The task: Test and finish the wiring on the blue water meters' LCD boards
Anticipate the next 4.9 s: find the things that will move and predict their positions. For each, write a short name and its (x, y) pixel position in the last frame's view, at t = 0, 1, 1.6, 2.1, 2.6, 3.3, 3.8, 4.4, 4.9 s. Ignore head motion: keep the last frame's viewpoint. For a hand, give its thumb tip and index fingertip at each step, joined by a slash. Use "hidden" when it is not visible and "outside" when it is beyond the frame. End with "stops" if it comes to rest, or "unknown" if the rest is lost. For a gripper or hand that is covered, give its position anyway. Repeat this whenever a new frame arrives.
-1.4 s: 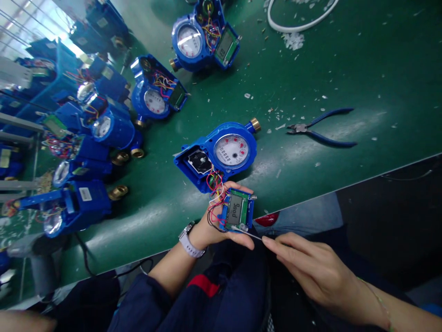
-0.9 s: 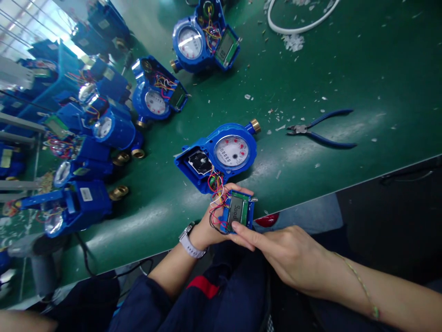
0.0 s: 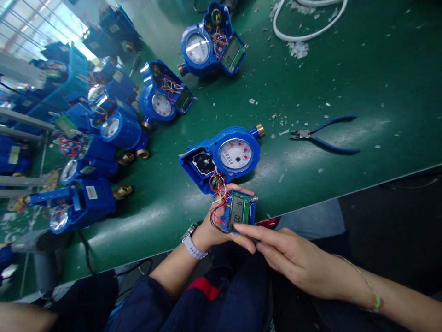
green LCD board in blue holder: (239, 211) (238, 212) (238, 211) (239, 212) (239, 213) (239, 211) (239, 212) (238, 218) (210, 222)
thin screwdriver with dark handle: hidden hidden (271, 251) (255, 238) (257, 237) (270, 229) (282, 222) (301, 219) (254, 206)
left hand: (248, 260)/(249, 196) (256, 260)/(252, 204) (257, 255)/(246, 195) (250, 258)/(248, 197) (252, 256)/(244, 193) (256, 258)/(249, 196) (254, 256)/(244, 193) (252, 258)/(239, 183) (196, 238)/(192, 207)
right hand: (258, 244)/(230, 226) (281, 247)/(238, 223) (266, 241)/(233, 224) (283, 247)/(254, 241) (288, 249)/(251, 233) (263, 243)/(231, 226) (279, 220)/(260, 211) (293, 228)/(279, 219) (247, 217)/(239, 208)

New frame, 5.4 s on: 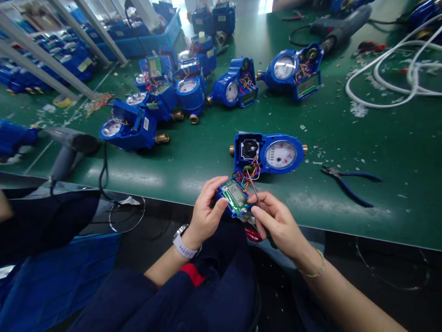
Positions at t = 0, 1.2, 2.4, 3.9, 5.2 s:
green LCD board in blue holder: (235, 197) (235, 207) (225, 204) stops
thin screwdriver with dark handle: (259, 203) (258, 205) (243, 207) (242, 203) (241, 199)
left hand: (228, 200)/(228, 181) (248, 240)/(235, 186) (237, 223)/(221, 186) (237, 218)/(223, 184) (237, 215)/(226, 186)
right hand: (250, 205)/(248, 204) (275, 219)/(258, 208) (261, 221)/(244, 208) (262, 218)/(245, 204) (258, 206)/(241, 200)

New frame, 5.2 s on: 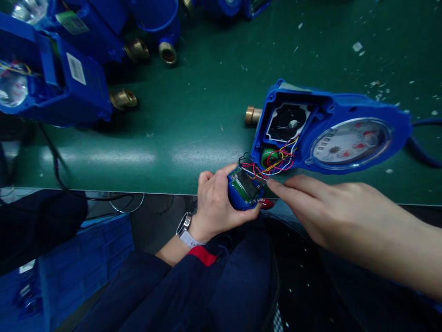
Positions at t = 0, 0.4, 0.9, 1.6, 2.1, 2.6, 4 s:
green LCD board in blue holder: (246, 187) (245, 188) (243, 190) (244, 190) (244, 190) (243, 190) (289, 209)
thin screwdriver with dark handle: (269, 183) (274, 181) (281, 185) (282, 194) (279, 197) (281, 185) (350, 224)
left hand: (260, 201)/(242, 166) (261, 203)/(241, 166) (261, 211)/(234, 159) (259, 210)/(236, 161) (260, 211)/(235, 161) (260, 213)/(234, 161) (283, 235)/(294, 187)
right hand: (301, 194)/(268, 183) (293, 191)/(270, 183) (303, 198)/(274, 188) (311, 212)/(282, 198) (307, 215)/(277, 203) (306, 201)/(279, 189) (386, 250)/(352, 228)

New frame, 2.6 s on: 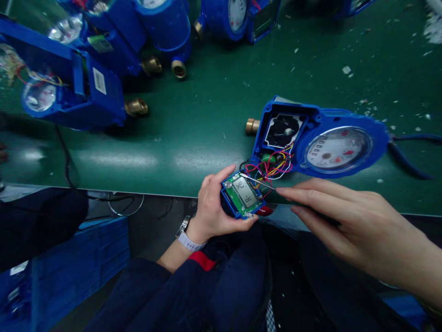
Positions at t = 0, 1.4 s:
green LCD board in blue holder: (242, 194) (286, 213)
thin screwdriver with dark handle: (278, 190) (339, 226)
left hand: (258, 216)/(235, 166) (280, 239)/(290, 193)
right hand: (300, 205)/(276, 193) (372, 251)/(341, 230)

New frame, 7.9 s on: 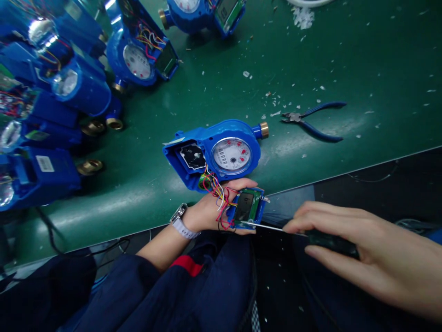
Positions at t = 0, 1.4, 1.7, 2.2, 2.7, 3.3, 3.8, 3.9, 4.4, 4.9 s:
thin screwdriver with dark handle: (297, 233) (280, 245) (282, 247) (296, 244) (288, 231) (284, 232) (282, 233) (283, 234) (281, 234) (278, 236)
left hand: (250, 238)/(258, 190) (255, 234)/(255, 181) (257, 232)/(253, 179) (260, 230)/(258, 178) (260, 229)/(260, 177) (261, 230)/(262, 178) (260, 229)/(261, 178) stops
right hand: (309, 237)/(283, 236) (335, 287)/(285, 252) (341, 288)/(285, 251) (325, 259)/(292, 248) (339, 245)/(290, 237) (349, 259)/(289, 246) (344, 265)/(285, 243) (343, 267)/(287, 244) (336, 256)/(286, 243) (335, 244)/(285, 241)

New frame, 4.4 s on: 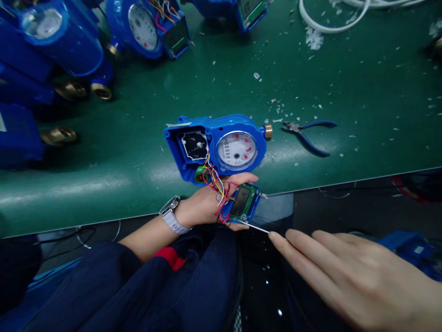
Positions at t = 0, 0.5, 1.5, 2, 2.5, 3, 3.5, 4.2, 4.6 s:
green LCD board in blue holder: (242, 204) (242, 204) (242, 202) (243, 204) (243, 204) (244, 206) (244, 208) stops
thin screwdriver with dark handle: (271, 233) (269, 235) (278, 231) (275, 222) hidden hidden hidden hidden hidden
left hand: (248, 229)/(257, 180) (247, 230)/(258, 181) (246, 227)/(255, 180) (249, 229)/(256, 185) (247, 228)/(254, 186) (247, 220)/(255, 188) (243, 216)/(258, 189) (245, 217)/(255, 192) (243, 217)/(249, 189)
right hand: (320, 256)/(276, 242) (321, 245)/(275, 240) (308, 239)/(279, 231) (305, 227)/(275, 240) unknown

